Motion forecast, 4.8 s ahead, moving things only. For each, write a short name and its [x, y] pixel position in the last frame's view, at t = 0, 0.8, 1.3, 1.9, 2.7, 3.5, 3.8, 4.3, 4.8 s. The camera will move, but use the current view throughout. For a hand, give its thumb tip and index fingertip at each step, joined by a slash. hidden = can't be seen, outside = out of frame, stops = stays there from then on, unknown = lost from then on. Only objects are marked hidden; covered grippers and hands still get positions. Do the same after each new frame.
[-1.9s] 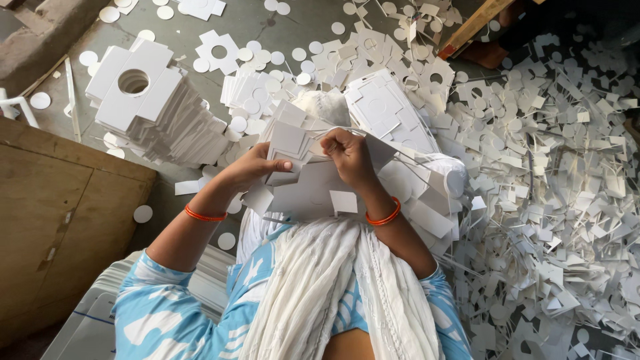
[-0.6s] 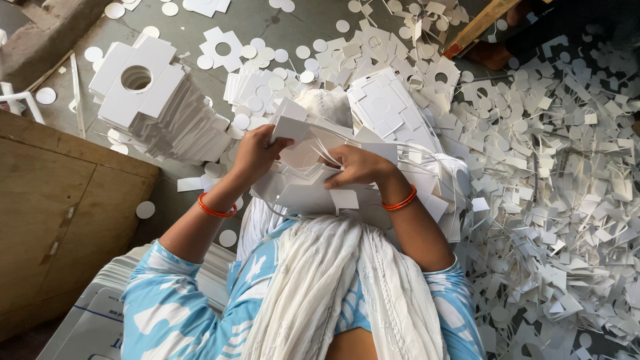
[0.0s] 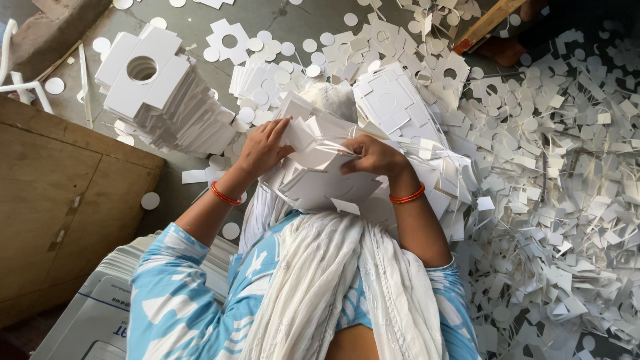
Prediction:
bunch of white cross-shaped cardboard cutouts: [322, 182] [330, 181] [322, 194] [320, 164] [331, 167] [336, 181] [335, 144] [329, 137] [340, 143]
white cardboard scrap frames: [345, 145] [358, 142] [360, 138] [400, 156] stops
left hand: [294, 150]/[291, 113] [310, 181]/[301, 158] [291, 201]/[296, 191] [278, 173]/[277, 167] [301, 178]/[301, 169] [316, 203]/[331, 193] [316, 163]/[327, 143] [315, 157]/[326, 139] [320, 175]/[332, 164]
right hand: [342, 173]/[332, 161] [337, 156]/[338, 158] [340, 139]/[343, 128] [398, 178]/[397, 135] [355, 163]/[361, 152] [351, 155]/[359, 127] [360, 155]/[378, 130] [340, 172]/[354, 157] [342, 168]/[351, 157]

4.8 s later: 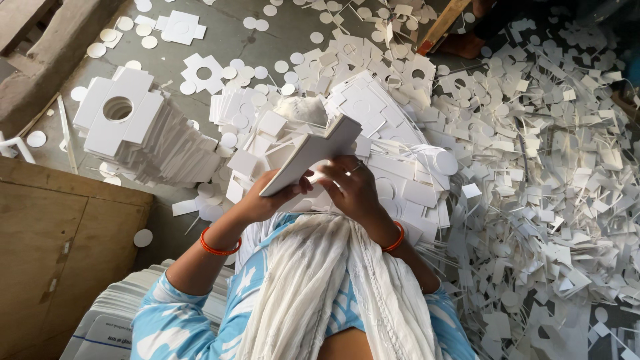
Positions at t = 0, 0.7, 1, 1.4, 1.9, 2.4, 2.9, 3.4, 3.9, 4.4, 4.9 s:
bunch of white cross-shaped cardboard cutouts: [312, 156] [321, 161] [315, 159] [315, 168] [323, 169] [298, 167] [311, 140] [108, 105] [136, 112] stops
white cardboard scrap frames: [345, 160] [345, 160] [345, 160] [345, 160] [345, 160] [345, 160] [345, 160] [345, 160] [345, 160] [379, 156] [393, 146]
small bunch of white cardboard discs: [318, 180] [330, 174] [355, 203] [376, 180] [399, 155] [419, 132] hidden hidden hidden hidden hidden
left hand: [298, 190]/[309, 178] [303, 188]/[310, 180] [303, 187]/[308, 176] [294, 190]/[301, 187] [311, 189]/[319, 185] [292, 178]/[304, 169] [275, 142]/[273, 124] [101, 113]/[77, 114] [256, 159]/[235, 129] [237, 165]/[228, 132] [339, 153]/[338, 116]
right hand: [319, 180]/[326, 168] [344, 174]/[346, 172] [372, 185]/[370, 178] [363, 162]/[359, 152] [379, 158]/[377, 156] [428, 149]/[443, 127] [380, 149]/[368, 133] [387, 161]/[379, 158] [471, 184]/[478, 183] [352, 209]/[364, 191] [302, 230]/[307, 197]

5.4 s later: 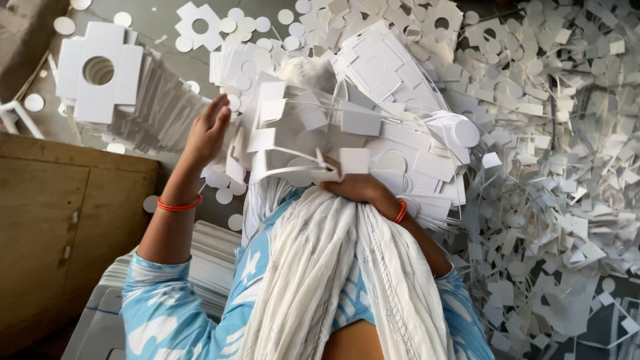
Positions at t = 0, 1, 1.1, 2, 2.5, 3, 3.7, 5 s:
bunch of white cross-shaped cardboard cutouts: hidden hidden hidden [431, 160] [431, 160] [431, 160] [429, 176] [417, 168]
white cardboard scrap frames: [320, 150] [361, 143] [374, 132] [557, 212] [549, 209] [583, 359] hidden hidden
stack of white die-cut cardboard sheets: [345, 160] [345, 160] [345, 160] [342, 149] [338, 158] [321, 154] [323, 153] [317, 156]
left hand: [235, 109]/[231, 92] [364, 183]/[368, 173] [333, 179]/[341, 166] [300, 157]/[298, 127] [383, 177]/[402, 158] [367, 176]/[383, 159] [381, 166]/[394, 144] [435, 118]/[438, 102]
right hand: [325, 185]/[324, 170] [356, 183]/[352, 178] [355, 171]/[347, 167] [568, 246]/[567, 226] [569, 249]/[568, 230] outside [410, 182]/[441, 170] [409, 192]/[426, 192]

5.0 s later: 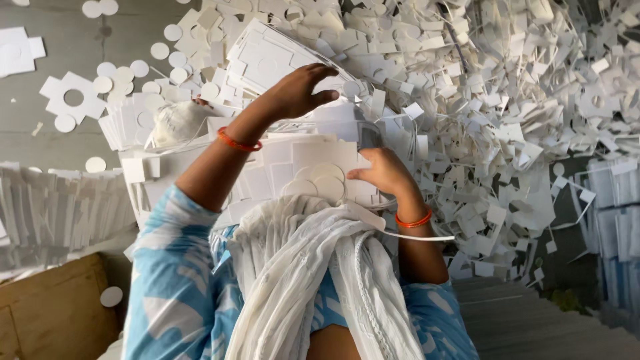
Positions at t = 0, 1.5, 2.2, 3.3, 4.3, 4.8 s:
bunch of white cross-shaped cardboard cutouts: [320, 170] [429, 140] [348, 179] [334, 157] [364, 155] [355, 153]
stack of white die-cut cardboard sheets: [245, 180] [228, 173] [239, 179] stops
left hand: [337, 97]/[334, 78] [276, 136]/[277, 128] [323, 160]/[334, 140] [316, 154]/[314, 127] [326, 175]/[321, 147] [316, 154]/[314, 126]
right hand: [347, 175]/[364, 167] [464, 128]/[487, 105] [370, 161]/[380, 139] [350, 149]/[355, 117] [434, 121]/[407, 129] [408, 130]/[405, 118]

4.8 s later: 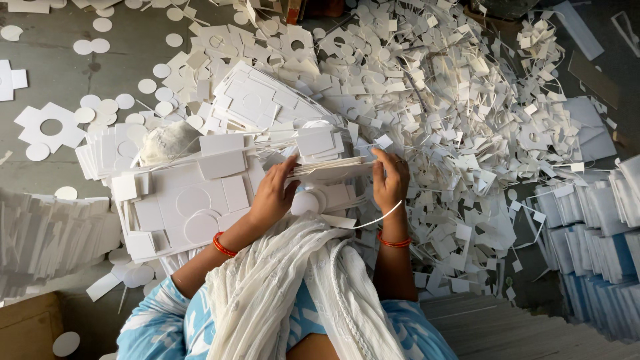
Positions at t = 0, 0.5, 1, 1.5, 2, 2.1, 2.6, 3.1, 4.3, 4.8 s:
bunch of white cross-shaped cardboard cutouts: [333, 168] [330, 171] [329, 172] [317, 173] [296, 200] [294, 206] [291, 179] [277, 170] [266, 189] [294, 176]
left hand: [295, 183]/[294, 156] [293, 175]/[294, 164] [291, 179]/[295, 164] [297, 191]/[298, 181] [276, 223]/[287, 217] [275, 230]/[285, 220] [276, 207]/[280, 198] [276, 197]/[279, 184] [261, 210]/[267, 206] [287, 203]/[288, 185]
right hand: [378, 160]/[375, 150] [365, 184]/[364, 167] [353, 178]/[362, 166] [339, 173]/[351, 152] [319, 159]/[317, 157] [310, 163]/[306, 163] [300, 191]/[331, 129] [274, 170]/[298, 146] [287, 164]/[276, 163] [299, 184]/[315, 145]

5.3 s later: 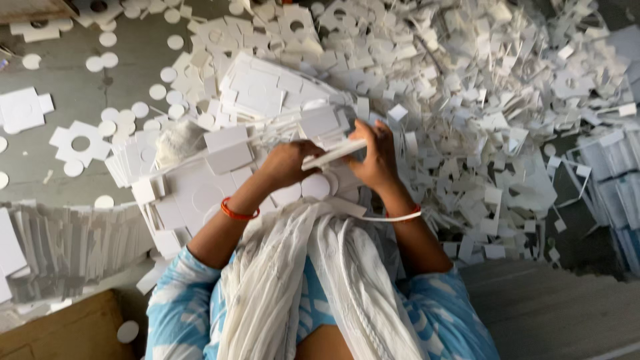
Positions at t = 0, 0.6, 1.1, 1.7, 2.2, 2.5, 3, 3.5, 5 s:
bunch of white cross-shaped cardboard cutouts: [334, 154] [339, 122] [340, 159] [389, 127] [295, 126] [26, 177] outside outside outside
stack of white die-cut cardboard sheets: [235, 180] [235, 180] [235, 180] [235, 180] [235, 180] [235, 180] [235, 180] [235, 180] [268, 173]
small bunch of white cardboard discs: hidden [327, 114] [330, 142] hidden hidden hidden hidden hidden hidden
left hand: [317, 171]/[325, 155] [328, 169]/[326, 136] [335, 157]/[335, 148] [311, 162]/[292, 115] [270, 143]/[262, 127] [3, 195]/outside outside outside [266, 129]/[264, 119]
right hand: [339, 154]/[356, 121] [331, 113]/[356, 103] [332, 144]/[364, 132] [393, 110]/[428, 105] [322, 132]/[347, 69] [334, 132]/[336, 93] [338, 151]/[335, 116] [332, 167]/[331, 144] [254, 176]/[249, 155]

